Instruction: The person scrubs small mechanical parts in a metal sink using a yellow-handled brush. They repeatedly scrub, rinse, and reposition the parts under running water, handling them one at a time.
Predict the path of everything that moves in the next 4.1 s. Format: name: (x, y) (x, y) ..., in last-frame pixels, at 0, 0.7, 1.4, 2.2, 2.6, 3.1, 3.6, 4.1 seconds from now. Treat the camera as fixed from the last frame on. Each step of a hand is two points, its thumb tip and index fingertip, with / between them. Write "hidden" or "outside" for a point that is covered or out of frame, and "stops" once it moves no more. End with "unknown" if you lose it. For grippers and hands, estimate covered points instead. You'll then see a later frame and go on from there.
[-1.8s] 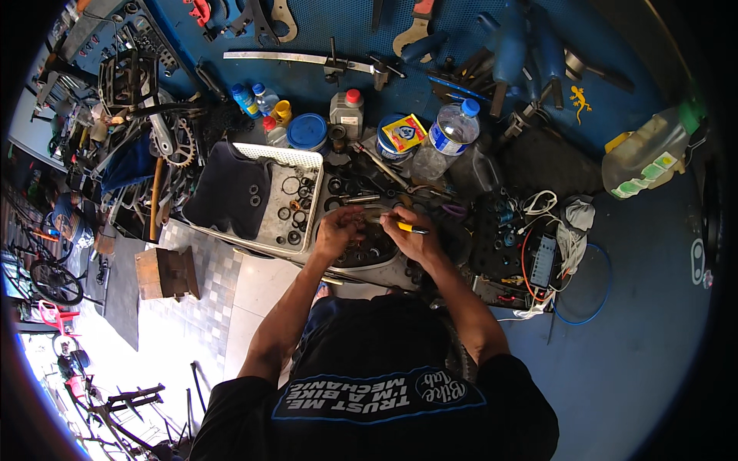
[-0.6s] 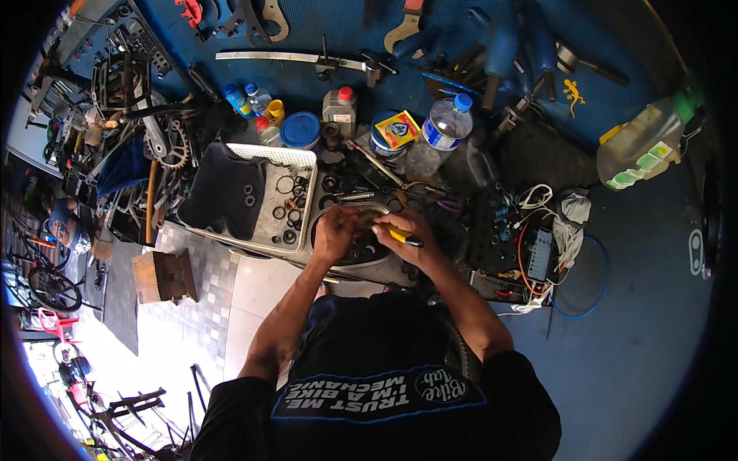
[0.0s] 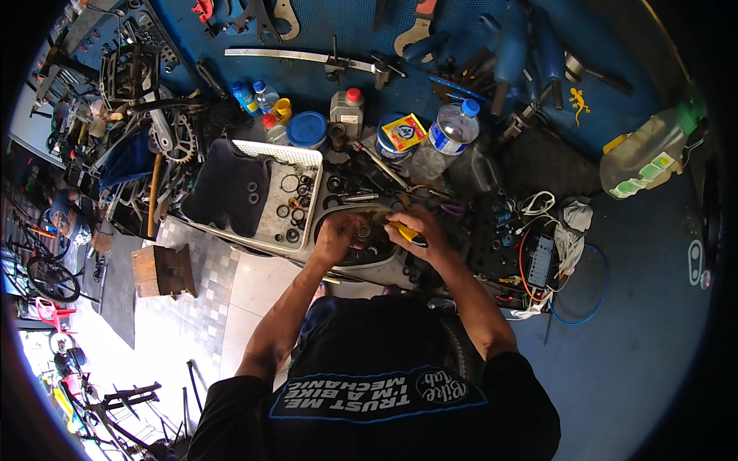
right hand: (387, 233)/(389, 222) (375, 221)/(381, 218) (378, 231)/(382, 220) (371, 228)/(374, 224) (374, 220)/(381, 219) (377, 231)/(382, 223) (379, 239)/(379, 224) (383, 237)/(384, 223)

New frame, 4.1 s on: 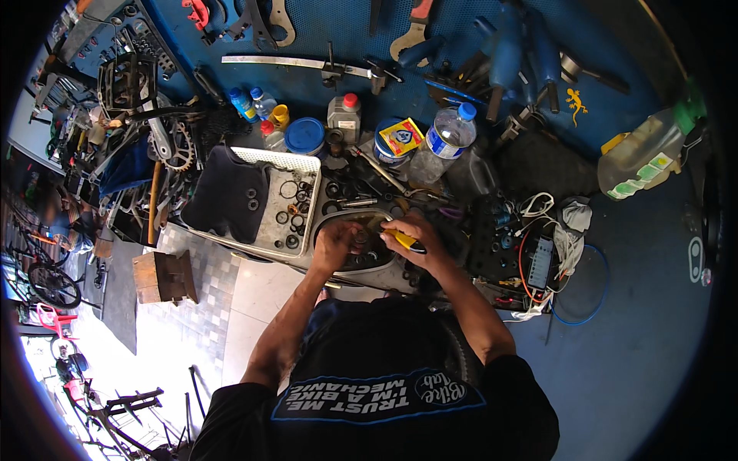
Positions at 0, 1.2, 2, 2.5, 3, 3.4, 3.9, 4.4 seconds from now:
yellow-handled brush: (400, 237) (387, 248) (395, 239) (395, 231) (384, 236) (393, 232) (393, 239) (391, 246)
right hand: (382, 242)/(383, 228) (371, 246)/(376, 235) (377, 241)/(379, 227) (377, 233)/(381, 228) (367, 229)/(372, 221) (371, 228)/(377, 223) (374, 240)/(378, 230) (377, 246)/(378, 232)

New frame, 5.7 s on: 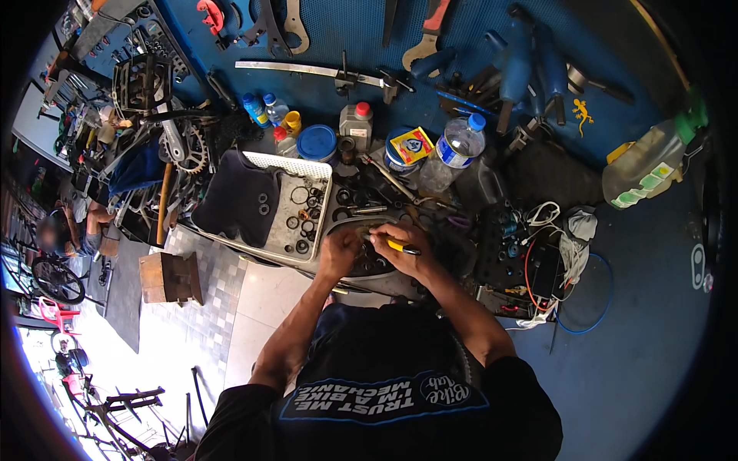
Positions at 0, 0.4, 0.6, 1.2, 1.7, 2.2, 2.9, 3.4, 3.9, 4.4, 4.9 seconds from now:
yellow-handled brush: (392, 243) (411, 234) (428, 223) (428, 237) (427, 236) (438, 240) (428, 242) (426, 236) (422, 244) (401, 244) (405, 234)
small metal ring bearing: (360, 239) (362, 233) hidden hidden hidden hidden hidden (262, 184) stops
left hand: (359, 239)/(357, 232) (363, 230)/(360, 222) (378, 236)/(375, 224) (382, 243)/(380, 234) (395, 238)/(388, 229) (392, 240)/(388, 227) (261, 184)/(256, 182) (348, 244)/(356, 240) (352, 247)/(353, 243) (365, 228)/(364, 226) (364, 230)/(366, 219)
right hand: (374, 236)/(377, 229) (395, 229)/(400, 232) (410, 219)/(413, 223) (412, 231)/(417, 231) (414, 230)/(416, 230) (422, 235)/(423, 235) (412, 237)/(414, 234) (409, 231)/(412, 225) (407, 238)/(407, 234) (392, 242)/(398, 233) (385, 228)/(389, 222)

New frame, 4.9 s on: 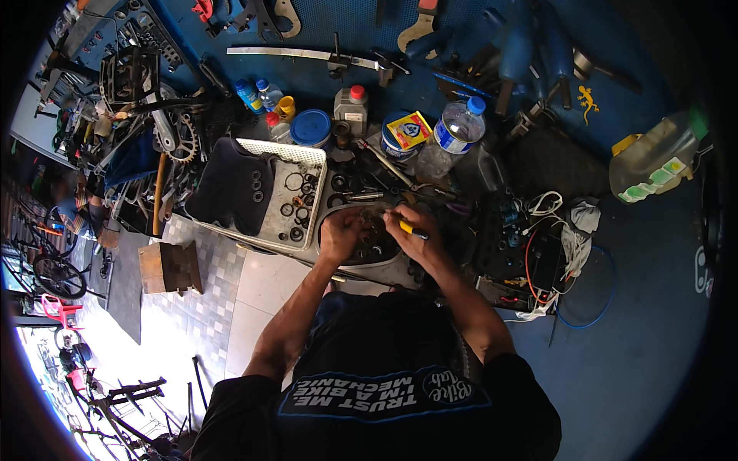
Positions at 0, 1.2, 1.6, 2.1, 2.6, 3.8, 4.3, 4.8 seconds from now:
yellow-handled brush: (402, 225) (398, 228) (398, 228) (396, 236) (396, 239) (399, 235) (401, 232) (397, 227)
right hand: (381, 219)/(386, 212) (384, 232)/(388, 220) (378, 226)/(381, 224) (379, 238)/(382, 229) (378, 242)/(380, 230) (390, 238)/(390, 228) (389, 233)/(394, 223) (374, 221)/(380, 217)

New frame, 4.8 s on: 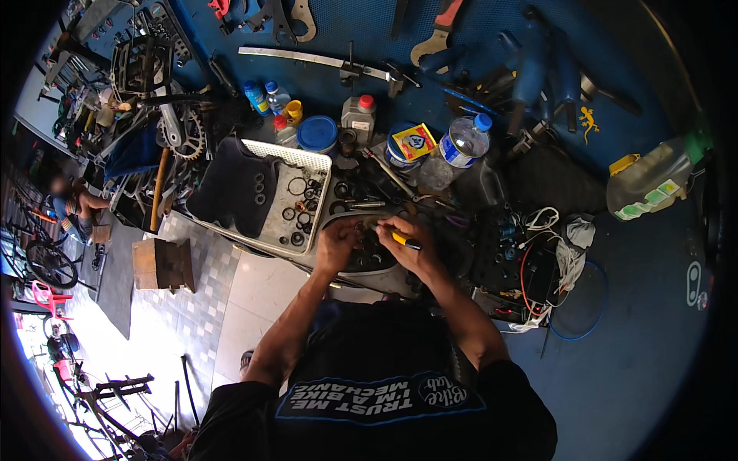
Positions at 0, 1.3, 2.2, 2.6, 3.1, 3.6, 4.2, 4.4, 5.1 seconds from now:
right hand: (375, 230)/(380, 226) (373, 232)/(384, 231) (386, 232)/(391, 227) (384, 241)/(391, 229) (374, 236)/(374, 226) (374, 236)/(379, 228) (373, 235)/(379, 228) (375, 231)/(380, 224) (381, 235)/(383, 227)

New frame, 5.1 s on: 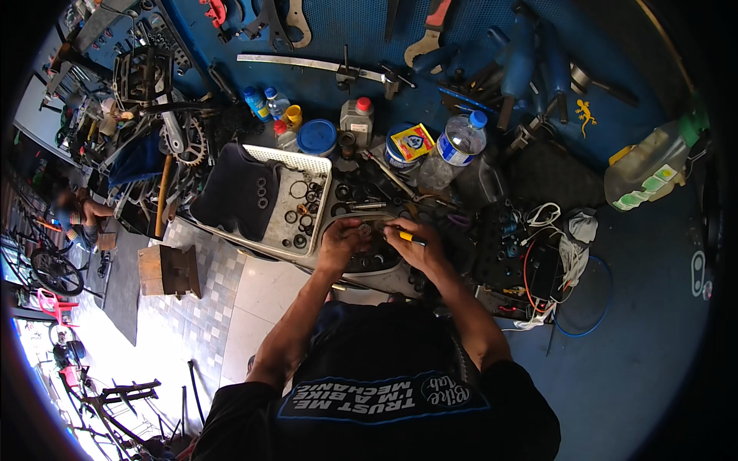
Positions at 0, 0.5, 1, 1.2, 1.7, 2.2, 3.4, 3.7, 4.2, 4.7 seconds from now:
yellow-handled brush: (402, 234) (393, 238) (394, 235) (401, 234) (395, 238) (397, 238) (398, 241) (394, 249) (396, 244) (390, 252)

